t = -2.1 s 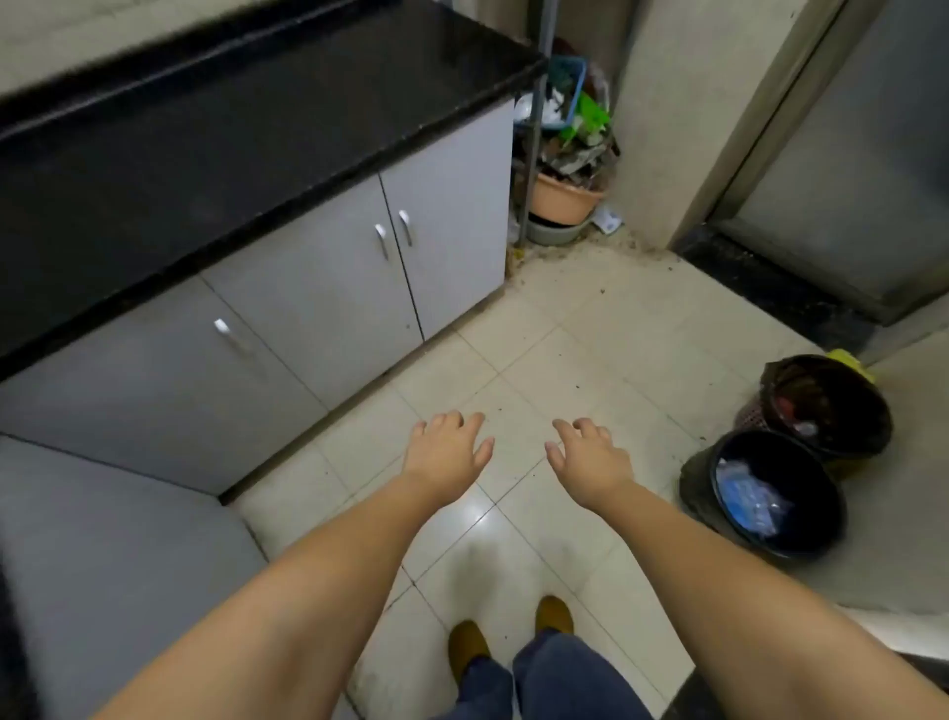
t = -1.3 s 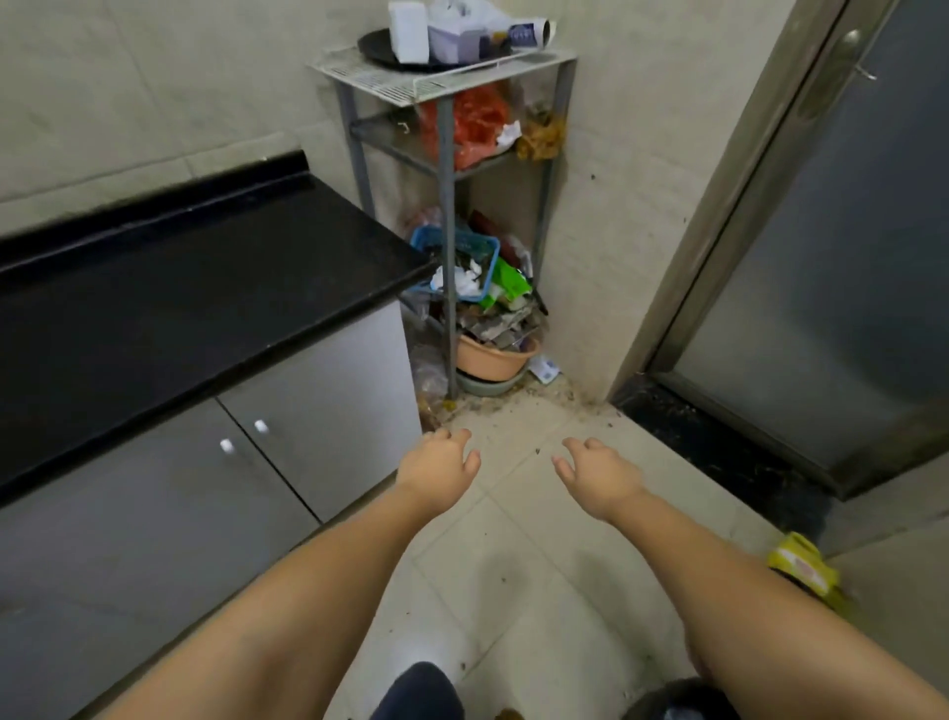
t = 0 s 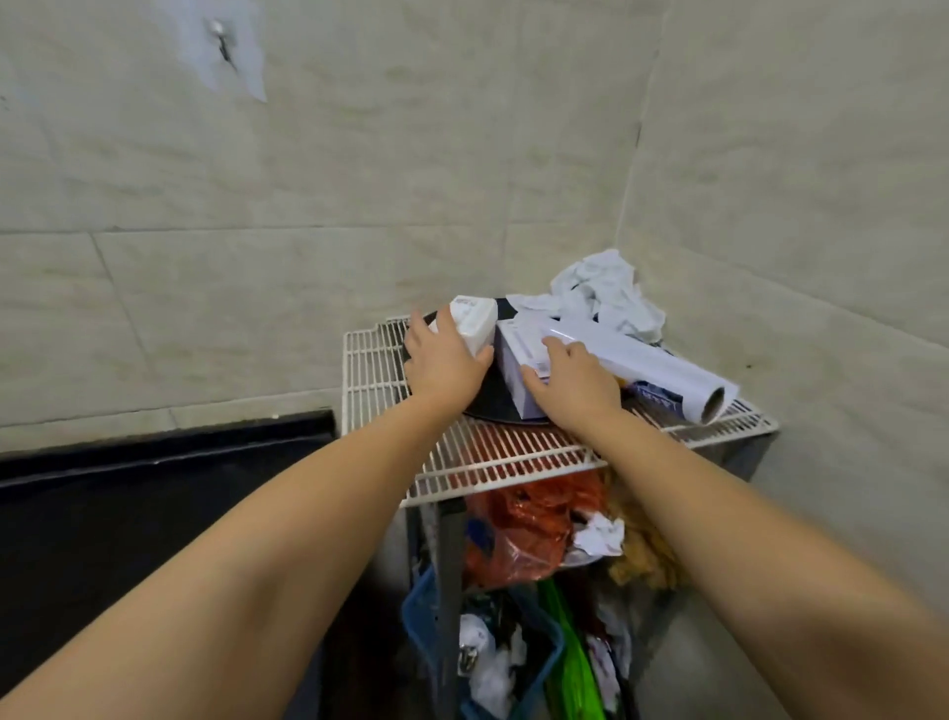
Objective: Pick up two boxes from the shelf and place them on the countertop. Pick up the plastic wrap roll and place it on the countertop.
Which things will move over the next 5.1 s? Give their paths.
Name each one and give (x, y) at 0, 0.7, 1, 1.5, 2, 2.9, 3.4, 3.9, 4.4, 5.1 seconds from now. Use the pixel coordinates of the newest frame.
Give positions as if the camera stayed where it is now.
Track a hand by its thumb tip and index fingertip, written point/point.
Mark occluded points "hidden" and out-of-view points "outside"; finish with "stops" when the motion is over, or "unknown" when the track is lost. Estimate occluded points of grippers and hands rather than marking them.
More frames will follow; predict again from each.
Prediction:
white rectangular tissue pack: (470, 327) (244, 322) outside outside outside outside stops
purple and white cardboard box: (525, 367) (342, 306) (10, 432) (9, 651) (37, 661) (37, 661) (37, 661) (37, 661) (89, 627) outside
thick plastic wrap roll: (641, 371) (641, 371) (641, 371) (641, 371) (641, 371) (599, 355) (505, 317) (98, 417) (209, 542) outside
printed paper wrapper: (652, 377) (652, 377) (652, 377) (652, 377) (652, 377) (599, 355) (504, 317) (86, 419) (205, 543) outside
left hand: (487, 344)/(443, 308) (244, 328)/(197, 297) outside outside (115, 434)/(95, 386) (531, 392)/(524, 384) (422, 367)/(420, 362) (88, 557)/(99, 556) (172, 588)/(64, 603) outside
right hand: (522, 366)/(546, 337) (364, 322)/(387, 283) (86, 437)/(112, 385) (91, 686)/(125, 607) (206, 406)/(232, 361) (586, 369)/(614, 323) (485, 317)/(514, 303) (112, 417)/(168, 398) (203, 541)/(257, 519) outside

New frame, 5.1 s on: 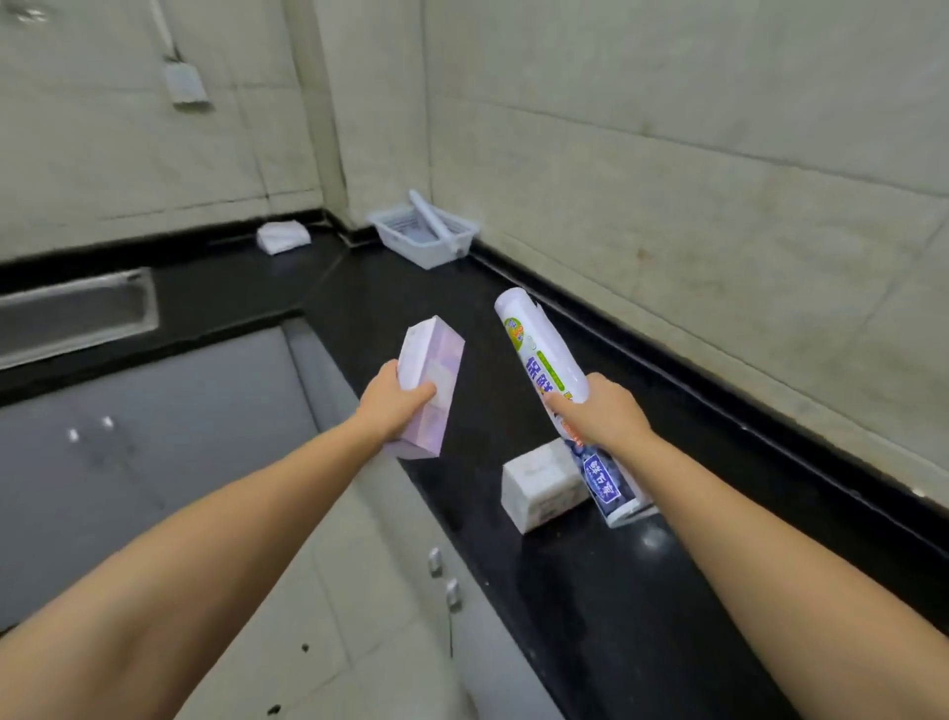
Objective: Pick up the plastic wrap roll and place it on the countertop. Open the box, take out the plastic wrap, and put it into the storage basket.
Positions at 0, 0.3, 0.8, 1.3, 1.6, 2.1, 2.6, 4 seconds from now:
purple and white cardboard box: (427, 386) (261, 354) (243, 311) (322, 274) (370, 268) (392, 273) (398, 228) (400, 202)
thick plastic wrap roll: (569, 404) (417, 352) (376, 329) (425, 316) (451, 333) (457, 346) (462, 357) (462, 357)
printed paper wrapper: (569, 407) (418, 356) (378, 332) (428, 320) (453, 339) (459, 353) (463, 367) (463, 367)
left hand: (434, 381)/(410, 365) (262, 353)/(254, 347) (247, 311)/(246, 302) (326, 278)/(327, 273) (375, 279)/(379, 272) (396, 287)/(407, 273) (412, 246)/(426, 233) (405, 224)/(419, 197)
right hand: (545, 395)/(578, 399) (385, 343)/(416, 345) (339, 308)/(368, 318) (394, 285)/(416, 300) (424, 296)/(446, 307) (430, 303)/(453, 309) (423, 235)/(435, 239) (431, 205)/(441, 197)

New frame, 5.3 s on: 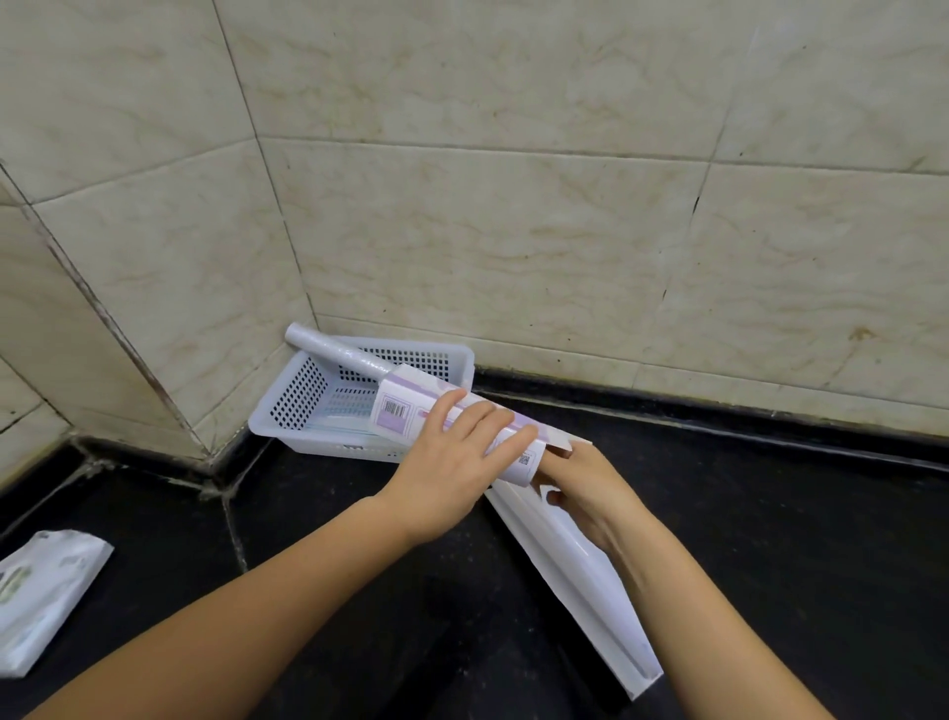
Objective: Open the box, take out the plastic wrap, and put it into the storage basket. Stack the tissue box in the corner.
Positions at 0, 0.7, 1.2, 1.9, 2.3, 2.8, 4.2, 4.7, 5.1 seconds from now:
purple and white cardboard box: (460, 430) (403, 431) (347, 529) (349, 579) stops
thick plastic wrap roll: (575, 579) (575, 579) (575, 579) (575, 579) (575, 579) (553, 535) (369, 381) (354, 375) (354, 375)
printed paper wrapper: (575, 591) (575, 591) (575, 591) (575, 591) (575, 591) (592, 601) (564, 608) stops
folded bundle of clear plastic bags: hidden (504, 448) (472, 439) (343, 418) stops
left hand: (463, 467)/(520, 424) (426, 455)/(453, 403) (366, 543)/(378, 481) (353, 479)/(347, 434) (354, 467)/(350, 420) (513, 546)/(524, 539) (355, 448)/(352, 450) (445, 433)/(440, 430) (899, 607)/(884, 584)
right hand: (521, 451)/(506, 455) (512, 452)/(532, 436) (502, 452)/(497, 448) (383, 425)/(352, 403) (430, 395)/(403, 382) (560, 570)/(573, 517) (371, 400)/(367, 367) (512, 388)/(518, 359) outside

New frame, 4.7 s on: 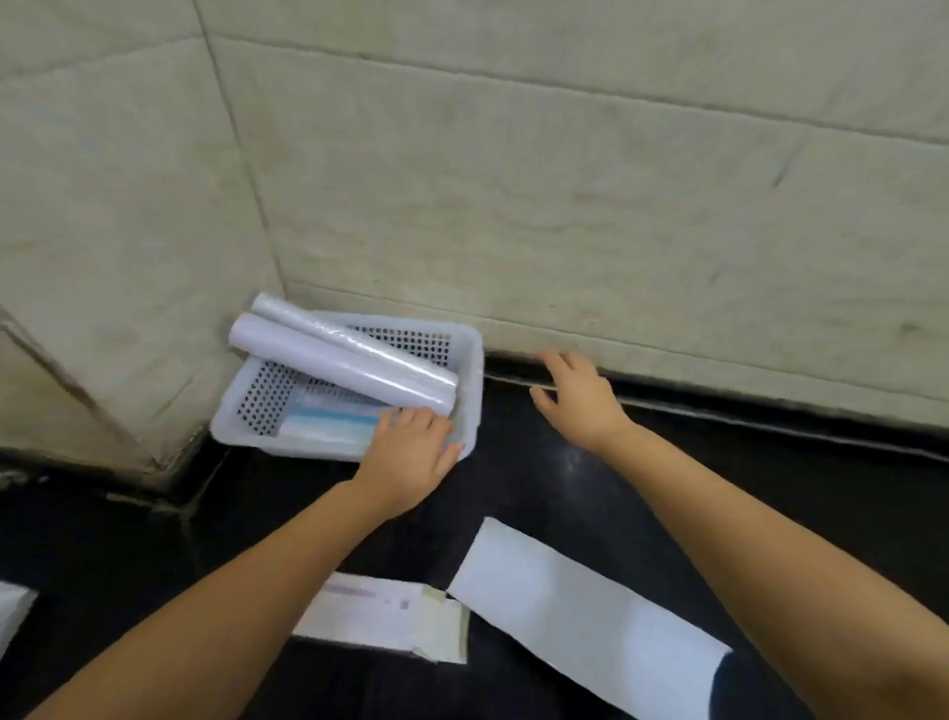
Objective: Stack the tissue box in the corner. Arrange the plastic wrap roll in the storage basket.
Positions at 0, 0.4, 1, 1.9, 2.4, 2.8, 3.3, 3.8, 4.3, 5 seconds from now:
white rectangular tissue pack: hidden outside outside (589, 572) outside outside outside outside outside outside
crumpled soft white tissue pack: (12, 612) (12, 612) (12, 612) (12, 612) (12, 612) outside outside outside outside outside
left hand: (458, 441)/(448, 434) outside/(930, 600) outside (603, 544)/(550, 478) outside outside outside outside outside (237, 424)/(259, 416)
right hand: (535, 387)/(538, 351) outside outside (793, 572)/(782, 541) (101, 607)/(92, 584) outside outside outside outside (362, 405)/(355, 410)

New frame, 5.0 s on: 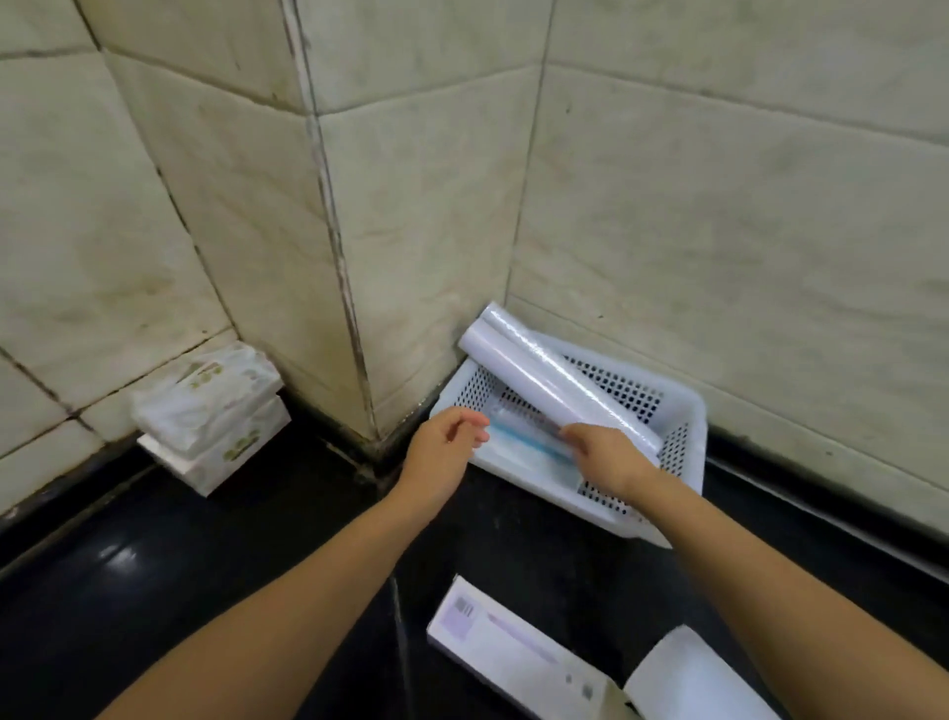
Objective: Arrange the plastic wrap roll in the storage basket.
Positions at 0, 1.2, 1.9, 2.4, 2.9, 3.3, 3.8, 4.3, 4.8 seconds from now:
thick plastic wrap roll: (552, 393) (552, 393) (552, 393) (552, 393) (552, 393) (552, 393) (552, 389) (607, 297) (569, 365)
folded bundle of clear plastic bags: (529, 450) (573, 400) (523, 430) (530, 430) (537, 458) (529, 452) (544, 444) stops
thin shiny plastic wrap roll: (571, 377) (571, 377) (571, 377) (571, 377) (571, 377) (571, 377) (571, 377) (568, 371) (553, 389)
left hand: (465, 428)/(487, 427) (508, 446)/(530, 434) (505, 463)/(501, 458) (501, 445)/(508, 452) (497, 444)/(504, 442) (491, 447)/(520, 427) (524, 409)/(530, 398) (552, 387)/(578, 353) (535, 415)/(552, 381)
right hand: (570, 443)/(558, 445) (612, 420)/(594, 397) (556, 449)/(536, 424) (551, 448)/(534, 429) (541, 440)/(544, 461) (547, 463)/(540, 436) (556, 416)/(566, 379) (609, 350)/(626, 317) (573, 384)/(580, 354)

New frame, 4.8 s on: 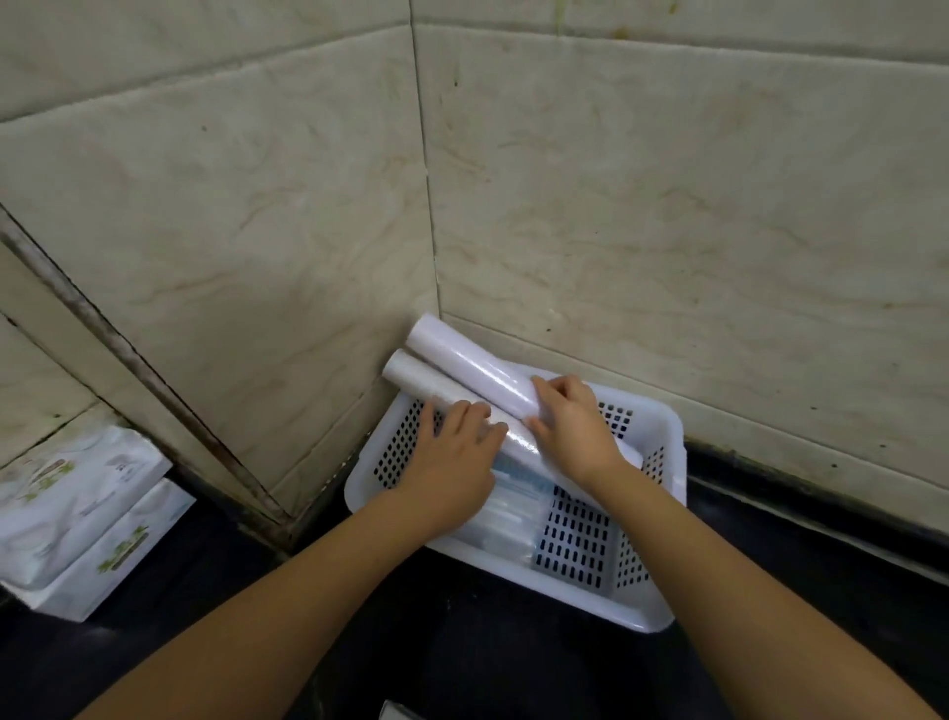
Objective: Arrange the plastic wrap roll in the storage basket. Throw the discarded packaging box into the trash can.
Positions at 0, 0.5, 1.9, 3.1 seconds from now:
thick plastic wrap roll: (519, 392) (527, 420) hidden hidden
thin shiny plastic wrap roll: (497, 430) (506, 465) hidden hidden
left hand: (483, 461)/(500, 416) (506, 617)/(533, 560) unknown
right hand: (526, 414)/(532, 376) (656, 478)/(635, 466) unknown

